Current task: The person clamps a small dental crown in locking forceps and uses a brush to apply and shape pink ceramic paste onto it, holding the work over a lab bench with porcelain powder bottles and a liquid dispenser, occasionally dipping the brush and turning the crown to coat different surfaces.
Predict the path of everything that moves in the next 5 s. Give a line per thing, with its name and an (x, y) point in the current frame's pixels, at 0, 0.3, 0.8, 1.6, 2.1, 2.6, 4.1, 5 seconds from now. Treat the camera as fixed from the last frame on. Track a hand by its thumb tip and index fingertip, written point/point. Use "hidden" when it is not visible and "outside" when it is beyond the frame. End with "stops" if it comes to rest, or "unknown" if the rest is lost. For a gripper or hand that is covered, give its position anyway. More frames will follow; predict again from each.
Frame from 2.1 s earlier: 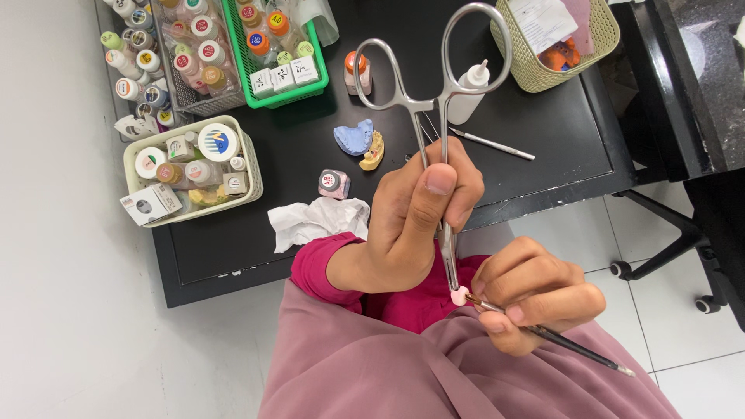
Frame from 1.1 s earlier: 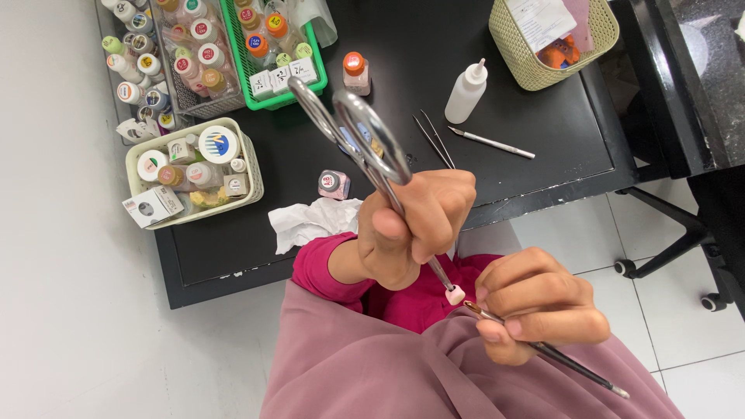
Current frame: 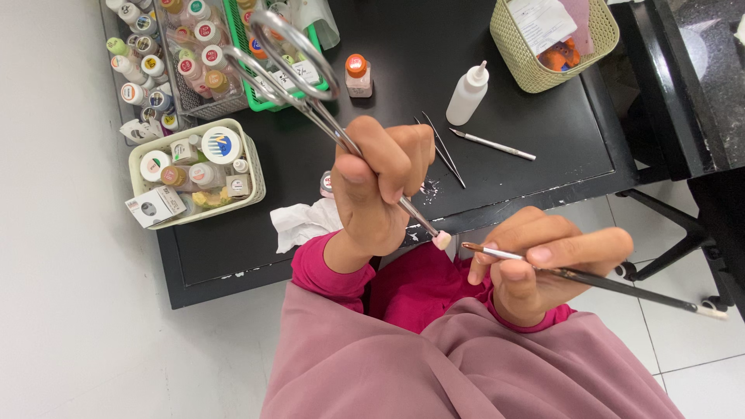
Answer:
steel locking forceps: (347, 142) (371, 181) (371, 186) (405, 137) (410, 136) (416, 133) (420, 127) (399, 121)
small ceramic dental crown: (442, 240) (446, 253) (446, 255) (441, 246) (439, 243) (433, 238) (432, 243) (439, 250)
thin black-handled brush: (591, 279) (543, 300) (546, 304) (538, 300) (538, 304) (537, 301) (525, 298) (518, 294)
left hand: (347, 174)/(393, 186) (370, 207)/(413, 218) (369, 213)/(412, 223) (400, 160)/(431, 182) (412, 156)/(437, 178) (431, 151)/(427, 180) (426, 142)/(435, 178) (393, 136)/(425, 179)
right hand: (510, 262)/(550, 245) (478, 269)/(518, 261) (486, 272)/(527, 265) (475, 264)/(511, 262) (469, 264)/(509, 265) (461, 259)/(498, 257) (458, 277)/(499, 269) (463, 286)/(501, 270)

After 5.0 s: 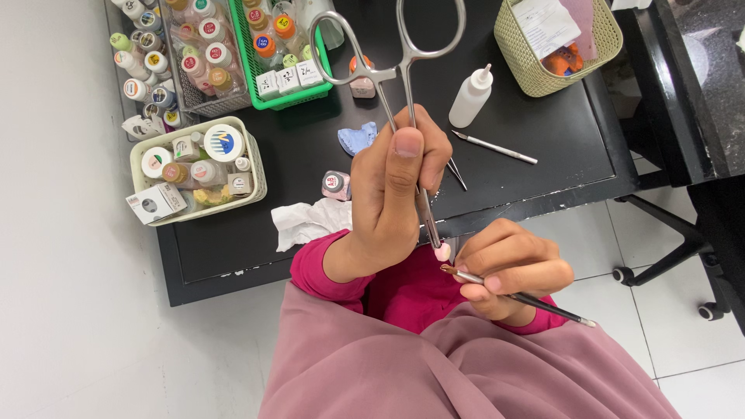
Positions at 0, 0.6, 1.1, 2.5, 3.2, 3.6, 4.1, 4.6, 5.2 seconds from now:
steel locking forceps: (405, 122) (412, 134) (409, 162) (396, 168) (394, 167) stops
small ceramic dental crown: (442, 251) (435, 262) (434, 265) stops
thin black-handled brush: (519, 297) (538, 312) (536, 318) (539, 318) (532, 320) (533, 315) (535, 315) (533, 314) (538, 319)
left hand: (399, 137)/(429, 181) (392, 156)/(423, 196) (397, 187)/(424, 218) (384, 195)/(421, 224) (382, 195)/(421, 222) (384, 193)/(423, 220) (380, 191)/(420, 219) stops
right hand: (465, 288)/(503, 273) (475, 291)/(511, 285) (465, 281)/(495, 278) (465, 287)/(492, 283) (451, 293)/(481, 287) (455, 281)/(486, 279) (455, 283)/(486, 281) (458, 281)/(489, 278) (461, 290)/(491, 287)

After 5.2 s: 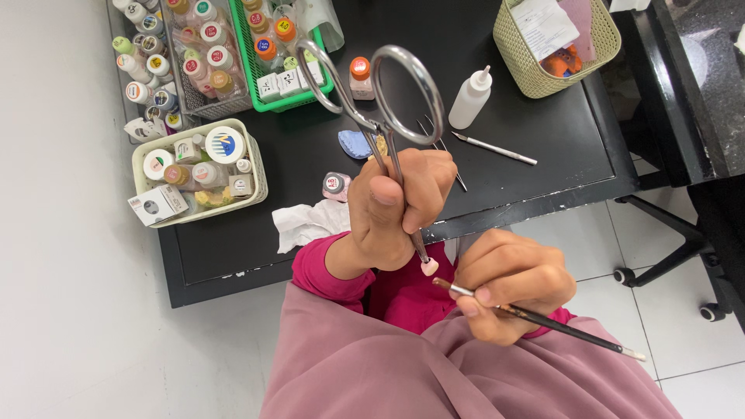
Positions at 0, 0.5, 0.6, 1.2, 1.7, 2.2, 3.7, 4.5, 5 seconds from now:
steel locking forceps: (390, 165) (376, 172) (375, 174) (356, 179) (359, 184) (343, 202) (530, 192) (491, 175) (485, 172)
small ceramic dental crown: (430, 267) (428, 269) (429, 269) (426, 268) (430, 265) (436, 264) (661, 79) (541, 86) (530, 97)
thin black-handled brush: (538, 319) (536, 319) (534, 315) (538, 320) (529, 321) (538, 332) (638, 165) (598, 153) (593, 159)
left hand: (377, 191)/(417, 218) (366, 200)/(409, 226) (367, 204)/(408, 231) (359, 209)/(399, 229) (361, 211)/(404, 229) (330, 226)/(393, 237) (451, 200)/(497, 163) (479, 222)/(475, 216) (481, 206)/(467, 209)
right hand: (461, 291)/(491, 287) (464, 287)/(492, 284) (457, 282)/(489, 279) (466, 287)/(493, 284) (455, 283)/(487, 281) (461, 292)/(487, 289) (593, 174)/(541, 172) (524, 153)/(488, 166) (502, 158)/(473, 156)

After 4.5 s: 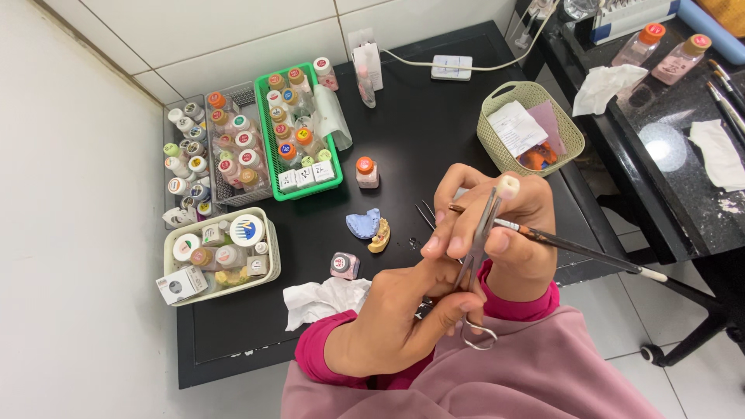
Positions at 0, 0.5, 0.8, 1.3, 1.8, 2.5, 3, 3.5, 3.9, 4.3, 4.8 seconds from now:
steel locking forceps: (475, 258) (469, 256) (466, 262) (465, 265) (481, 265) (465, 281) (468, 294) (475, 268) (476, 266) (485, 262) (494, 274)
small ceramic dental crown: (508, 186) (500, 194) (492, 201) (491, 200) (500, 192) (482, 215) (485, 226) (498, 191) (486, 189) (528, 188) (532, 205)
thin black-handled brush: (559, 242) (557, 247) (553, 250) (556, 253) (569, 260) (579, 302) (574, 322) (580, 261) (570, 252) (596, 264) (624, 293)
left hand: (470, 301)/(466, 294) (468, 287)/(458, 288) (458, 294)/(467, 292) (455, 288)/(469, 301) (457, 282)/(496, 301) (452, 294)/(473, 317) (463, 303)/(471, 313) (479, 310)/(476, 300) (477, 312)/(477, 298) (480, 305)/(472, 291) (493, 322)/(474, 294)
right hand: (496, 243)/(471, 251) (480, 246)/(457, 242) (477, 254)/(460, 247) (473, 250)/(463, 226) (488, 246)/(489, 227) (476, 266)/(463, 266) (478, 271)/(454, 271) (490, 251)/(455, 264) (493, 247)/(463, 261) (512, 240)/(478, 252) (523, 264)/(491, 260)

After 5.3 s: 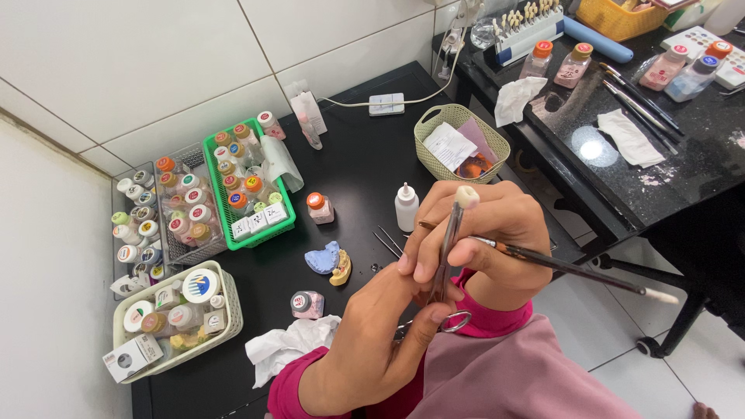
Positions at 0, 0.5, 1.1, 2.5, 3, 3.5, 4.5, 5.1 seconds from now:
steel locking forceps: (442, 270) (427, 244) (430, 264) (426, 253) (431, 254) (433, 254) (436, 261) (437, 260)
small ceramic dental crown: (467, 197) (437, 161) (450, 175) (434, 172) (441, 178) (443, 183) (448, 188) (449, 187)
thin black-handled brush: (545, 261) (595, 236) (543, 283) (528, 274) (531, 273) (535, 275) (540, 279) (547, 285)
left hand: (448, 311)/(443, 293) (420, 259)/(447, 274) (419, 275)/(430, 306) (422, 261)/(437, 287) (425, 265)/(441, 291) (429, 270)/(443, 291) (431, 273)/(444, 297) (429, 274)/(443, 301)
right hand: (461, 257)/(434, 262) (537, 169)/(489, 167) (593, 282)/(529, 217) (528, 249)/(500, 209) (529, 252)/(501, 210) (532, 257)/(506, 210) (561, 268)/(520, 220) (593, 268)/(534, 222)

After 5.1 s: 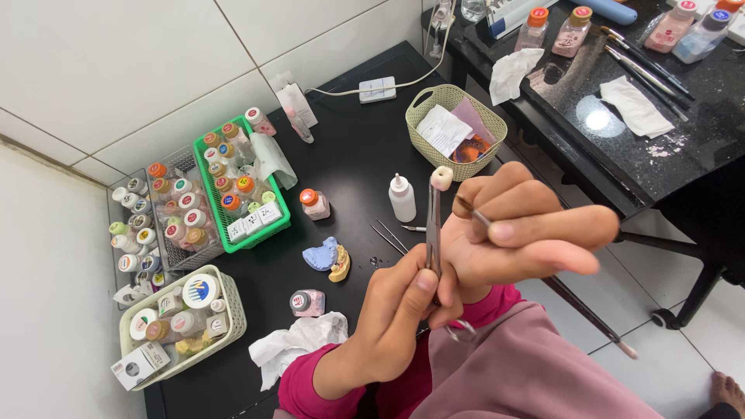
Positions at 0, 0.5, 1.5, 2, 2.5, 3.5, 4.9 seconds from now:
steel locking forceps: (433, 256) (403, 250) (412, 238) (422, 225) (405, 228) (387, 214) (402, 247)
small ceramic dental crown: (441, 178) (387, 161) (424, 132) (428, 151) (424, 132) (392, 130) (407, 193)
thin black-handled brush: (547, 279) (537, 184) (510, 182) (524, 196) (508, 177) (496, 183) (513, 213)
left hand: (425, 271)/(442, 297) (397, 265)/(404, 296) (395, 260)/(435, 254) (407, 247)/(444, 214) (402, 259)/(431, 223) (388, 263)/(389, 251) (410, 272)/(402, 245)
right hand: (595, 262)/(532, 212) (585, 133)/(511, 154) (408, 212)/(424, 209) (408, 225)/(430, 216) (409, 203)/(416, 198) (393, 192)/(388, 198) (405, 245)/(404, 222)

